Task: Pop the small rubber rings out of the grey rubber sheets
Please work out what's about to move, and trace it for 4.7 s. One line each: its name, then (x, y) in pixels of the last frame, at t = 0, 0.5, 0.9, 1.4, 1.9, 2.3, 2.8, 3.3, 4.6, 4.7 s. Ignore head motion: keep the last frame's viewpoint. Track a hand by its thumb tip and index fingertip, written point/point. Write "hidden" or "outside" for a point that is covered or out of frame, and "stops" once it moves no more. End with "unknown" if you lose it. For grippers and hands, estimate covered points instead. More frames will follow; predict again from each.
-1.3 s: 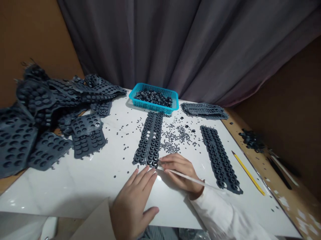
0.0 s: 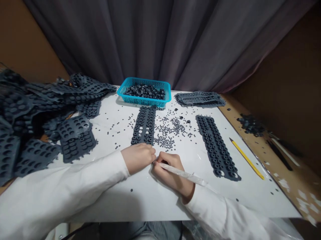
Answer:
craft knife with white wrapped handle: (181, 173) (179, 172) (178, 173) (180, 174) (179, 173) (179, 187) (159, 174) (171, 169) (169, 171) (169, 171)
left hand: (153, 159)/(151, 162) (151, 157)/(148, 159) (147, 152)/(148, 154) (147, 155)/(150, 155) (146, 160)/(151, 157) (144, 162)/(151, 154) (142, 159)/(147, 154) (144, 154)/(147, 159) (148, 157)/(146, 161) (148, 157)/(145, 161)
right hand: (158, 164)/(160, 169) (159, 163)/(161, 168) (159, 163)/(161, 168) (159, 164)/(161, 169) (158, 163)/(160, 168) (160, 159)/(155, 157) (153, 161)/(155, 165) (151, 155)/(165, 152) (155, 156)/(166, 155) (155, 156)/(166, 155)

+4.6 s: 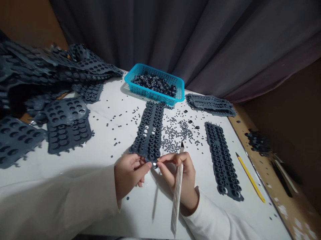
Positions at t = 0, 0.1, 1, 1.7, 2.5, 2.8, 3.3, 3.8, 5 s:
craft knife with white wrapped handle: (178, 187) (178, 187) (178, 187) (172, 185) (174, 186) (174, 185) (174, 185) (194, 187) (181, 202)
right hand: (161, 164)/(176, 166) (161, 164)/(176, 166) (160, 164)/(176, 165) (157, 169)/(172, 171) (160, 165)/(173, 168) (160, 164)/(173, 167) (160, 165)/(174, 167) (178, 170)/(163, 163) (167, 183)/(163, 184)

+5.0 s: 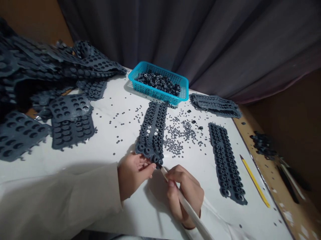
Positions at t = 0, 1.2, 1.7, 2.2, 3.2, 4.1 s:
craft knife with white wrapped handle: (185, 203) (205, 198) (182, 187) (185, 187) (202, 175) (208, 173)
small black rubber ring: (159, 164) (160, 165) (160, 165) (161, 164) (174, 153) (177, 163)
left hand: (156, 166)/(152, 165) (157, 167)/(152, 165) (158, 167)/(155, 163) (158, 166)/(156, 160) (157, 165)/(154, 160) (157, 164)/(153, 158)
right hand: (170, 183)/(166, 183) (198, 193)/(189, 179) (164, 167)/(177, 167) (165, 162)/(179, 164) (181, 151)/(192, 153) (183, 164)/(186, 158)

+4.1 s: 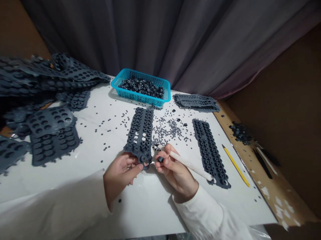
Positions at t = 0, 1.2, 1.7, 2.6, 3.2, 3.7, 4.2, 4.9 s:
craft knife with white wrapped handle: (187, 163) hidden (185, 151) (180, 179) (178, 182) (181, 173) (180, 175) (178, 177)
long grey rubber sheet with rings: (140, 135) (142, 138) stops
small black rubber ring: hidden hidden hidden (144, 167) (141, 157) (137, 148) hidden hidden
left hand: (144, 164)/(141, 159) (143, 160)/(140, 150) (146, 162)/(145, 153) (143, 169)/(146, 167) (147, 165)/(146, 167) (139, 147)/(137, 145) (146, 164)/(148, 162) (146, 151)/(144, 151)

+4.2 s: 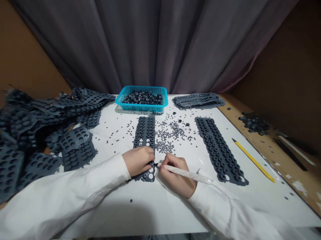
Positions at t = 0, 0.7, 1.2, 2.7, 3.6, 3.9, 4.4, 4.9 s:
craft knife with white wrapped handle: (183, 173) (182, 175) (183, 176) (168, 179) (170, 189) stops
left hand: (152, 166)/(153, 164) (149, 154)/(149, 154) (151, 160)/(151, 158) (148, 170)/(149, 161) (148, 170)/(152, 162) stops
right hand: (163, 166)/(166, 170) (165, 168)/(166, 171) (164, 168)/(166, 171) (155, 162)/(163, 161) (157, 170)/(162, 170) stops

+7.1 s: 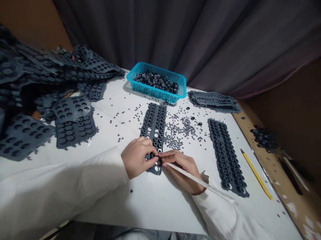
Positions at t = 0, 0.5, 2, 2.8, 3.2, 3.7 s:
craft knife with white wrapped handle: (196, 179) (198, 174) (207, 167) (193, 164) stops
left hand: (157, 156)/(157, 156) (157, 156)/(157, 157) (152, 109)/(159, 109) (161, 152)/(166, 151) (162, 153)/(162, 154) (161, 134)/(159, 135)
right hand: (165, 165)/(163, 164) (165, 164)/(164, 163) (178, 150)/(177, 150) (173, 155)/(173, 158) (173, 156)/(174, 161) (173, 157)/(174, 161)

